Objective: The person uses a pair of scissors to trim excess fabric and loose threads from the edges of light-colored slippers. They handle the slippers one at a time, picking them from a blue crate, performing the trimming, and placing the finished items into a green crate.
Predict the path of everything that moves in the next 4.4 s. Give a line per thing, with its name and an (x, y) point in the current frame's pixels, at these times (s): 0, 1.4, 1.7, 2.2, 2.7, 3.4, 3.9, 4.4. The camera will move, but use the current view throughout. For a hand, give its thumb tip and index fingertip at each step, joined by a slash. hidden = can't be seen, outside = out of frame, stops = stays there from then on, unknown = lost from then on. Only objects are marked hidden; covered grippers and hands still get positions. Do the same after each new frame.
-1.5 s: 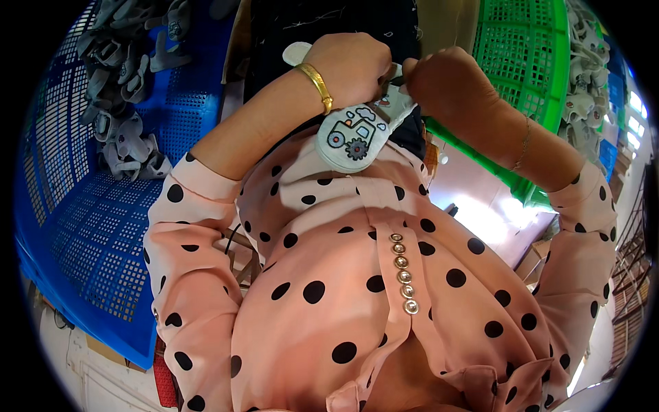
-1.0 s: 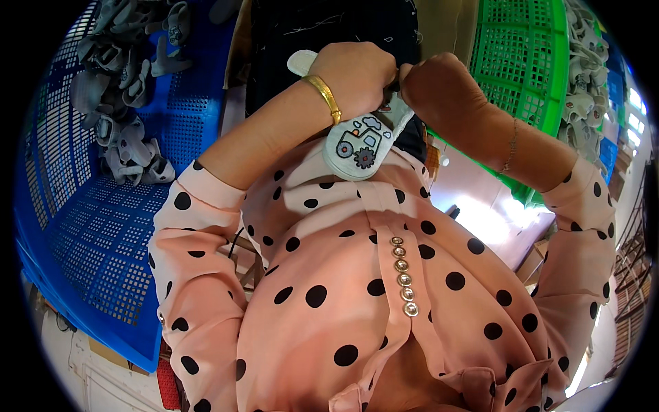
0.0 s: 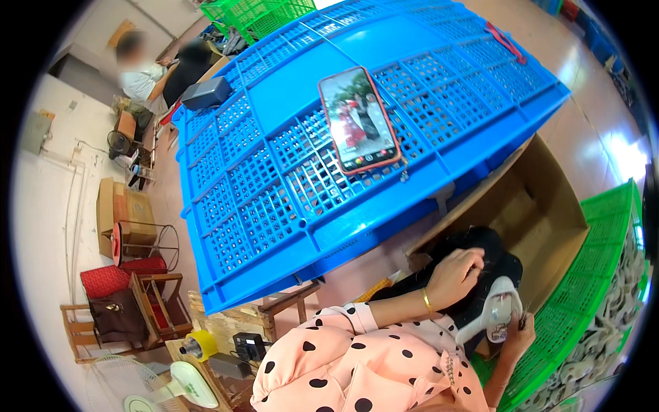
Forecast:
white slipper with tractor print: (499, 310) (445, 335) (443, 344) stops
small metal scissors: (522, 320) (478, 323) (471, 344) (465, 343) stops
left hand: (479, 280)/(481, 268) (454, 327)/(455, 328) (451, 336)/(453, 336) (451, 331)/(455, 332) stops
right hand: (513, 314)/(516, 320) (465, 328)/(463, 331) (463, 340)/(466, 341) (459, 347)/(475, 352) (457, 343)/(470, 350) (459, 343)/(473, 349) (458, 343)/(472, 348) (457, 339)/(466, 335)

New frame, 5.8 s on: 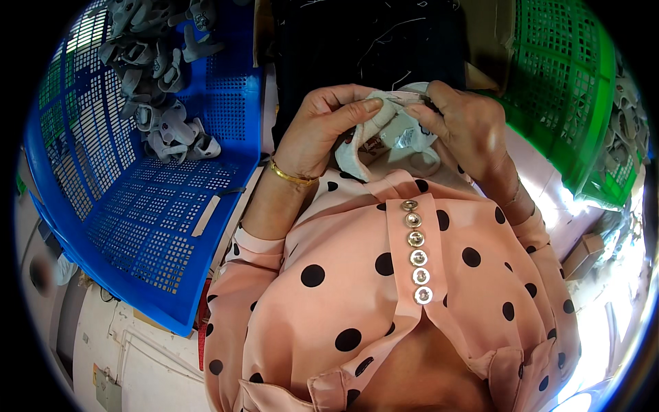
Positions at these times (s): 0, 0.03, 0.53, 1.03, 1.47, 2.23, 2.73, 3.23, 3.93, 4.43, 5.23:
white slipper with tractor print: (385, 129) (385, 129) (395, 127) (384, 134) (393, 132) (389, 110) (395, 105) (390, 106) (389, 107) (387, 95) (378, 63)
small metal scissors: (422, 99) (422, 99) (422, 94) (421, 89) (414, 86) (403, 67) (414, 85) (397, 80) (391, 81) (425, 58) (435, 71)
left hand: (372, 104)/(387, 98) (371, 104)/(387, 98) (376, 104)/(387, 100) (326, 44)/(325, 42) (366, 79)/(368, 67) (378, 89)/(368, 73) (372, 83)/(359, 80) (374, 84)/(362, 82) (374, 85)/(364, 82) (362, 90)/(364, 76) (337, 93)/(330, 87)
right hand: (407, 111)/(436, 109) (407, 111)/(436, 108) (428, 85)/(427, 87) (405, 100)/(409, 94) (402, 95)/(408, 90) (395, 73)/(408, 74) (413, 89)/(446, 76) (421, 82)/(428, 75) (411, 92)/(421, 85) (433, 71)/(437, 100) (403, 93)/(403, 93)

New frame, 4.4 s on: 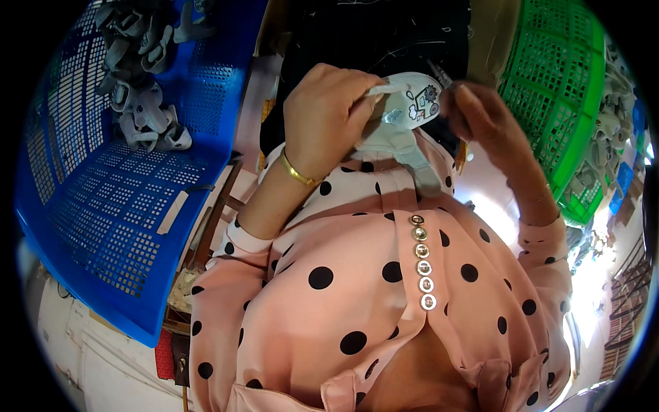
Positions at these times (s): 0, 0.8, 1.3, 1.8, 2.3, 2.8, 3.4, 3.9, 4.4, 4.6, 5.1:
white slipper with tractor print: (396, 106) (400, 74) (412, 78) (423, 76) (383, 76) (397, 72) (444, 82) (438, 77) (409, 65) (413, 38) (429, 59)
small metal scissors: (442, 77) (451, 91) (446, 94) (450, 69) (452, 64) (483, 72) (479, 76) (476, 67) (497, 67) (509, 63) (506, 105)
left hand: (372, 97)/(377, 84) (349, 95)/(353, 88) (396, 84)/(399, 59) (425, 62)/(430, 52) (325, 62)/(275, 7) (343, 95)/(335, 40) (442, 64)/(456, 55) (438, 52)/(443, 47) (315, 16)/outside (381, 75)/(348, 34) (386, 45)/(390, 69)
right hand: (451, 92)/(442, 118) (419, 106)/(418, 106) (428, 95)/(424, 93) (431, 70)/(435, 50) (431, 65)/(438, 53) (453, 75)/(460, 59) (449, 82)/(458, 68) (445, 76)/(453, 69) (465, 65)/(460, 61) (481, 57)/(472, 61) (481, 104)/(476, 114)

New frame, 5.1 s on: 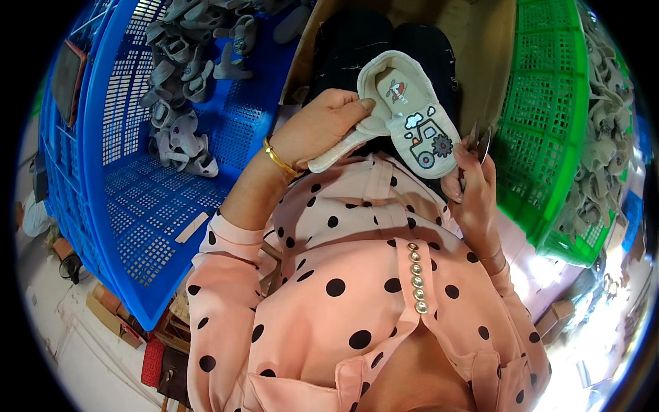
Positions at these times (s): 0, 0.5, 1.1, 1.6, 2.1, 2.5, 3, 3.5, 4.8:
white slipper with tractor print: (409, 113) (409, 118) (396, 117) (428, 100) (487, 89) hidden hidden hidden hidden
small metal scissors: (477, 147) (474, 145) (442, 147) (493, 120) (536, 97) (562, 83) hidden hidden hidden
white slipper with strap: (291, 25) (291, 25) (291, 25) (291, 25) (291, 25) (291, 25) (272, 24) (237, 25) (392, 157)
left hand: (374, 103)/(378, 123) (408, 147)/(403, 117) (408, 147)/(404, 129) (419, 165)/(436, 150) (328, 69)/(329, 65) (270, 48)/(262, 40) (285, 48)/(278, 45) (240, 46)/(214, 29) (362, 161)/(372, 136)
right hand: (454, 149)/(451, 157) (452, 142)/(445, 146) (435, 155)/(440, 137) (449, 129)/(438, 126) (513, 148)/(505, 136) (579, 90)/(551, 74) (433, 76)/(435, 78) (406, 43)/(404, 43) (371, 167)/(365, 182)

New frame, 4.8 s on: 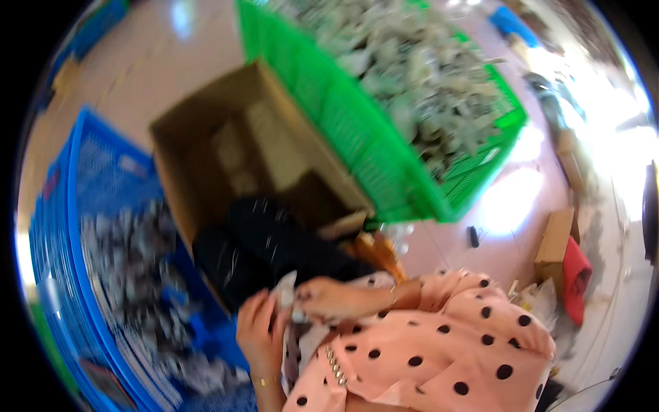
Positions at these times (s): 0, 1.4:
left hand: (284, 313)/(272, 297) (256, 278)/(259, 280)
right hand: (296, 307)/(303, 316) (288, 284)/(305, 265)

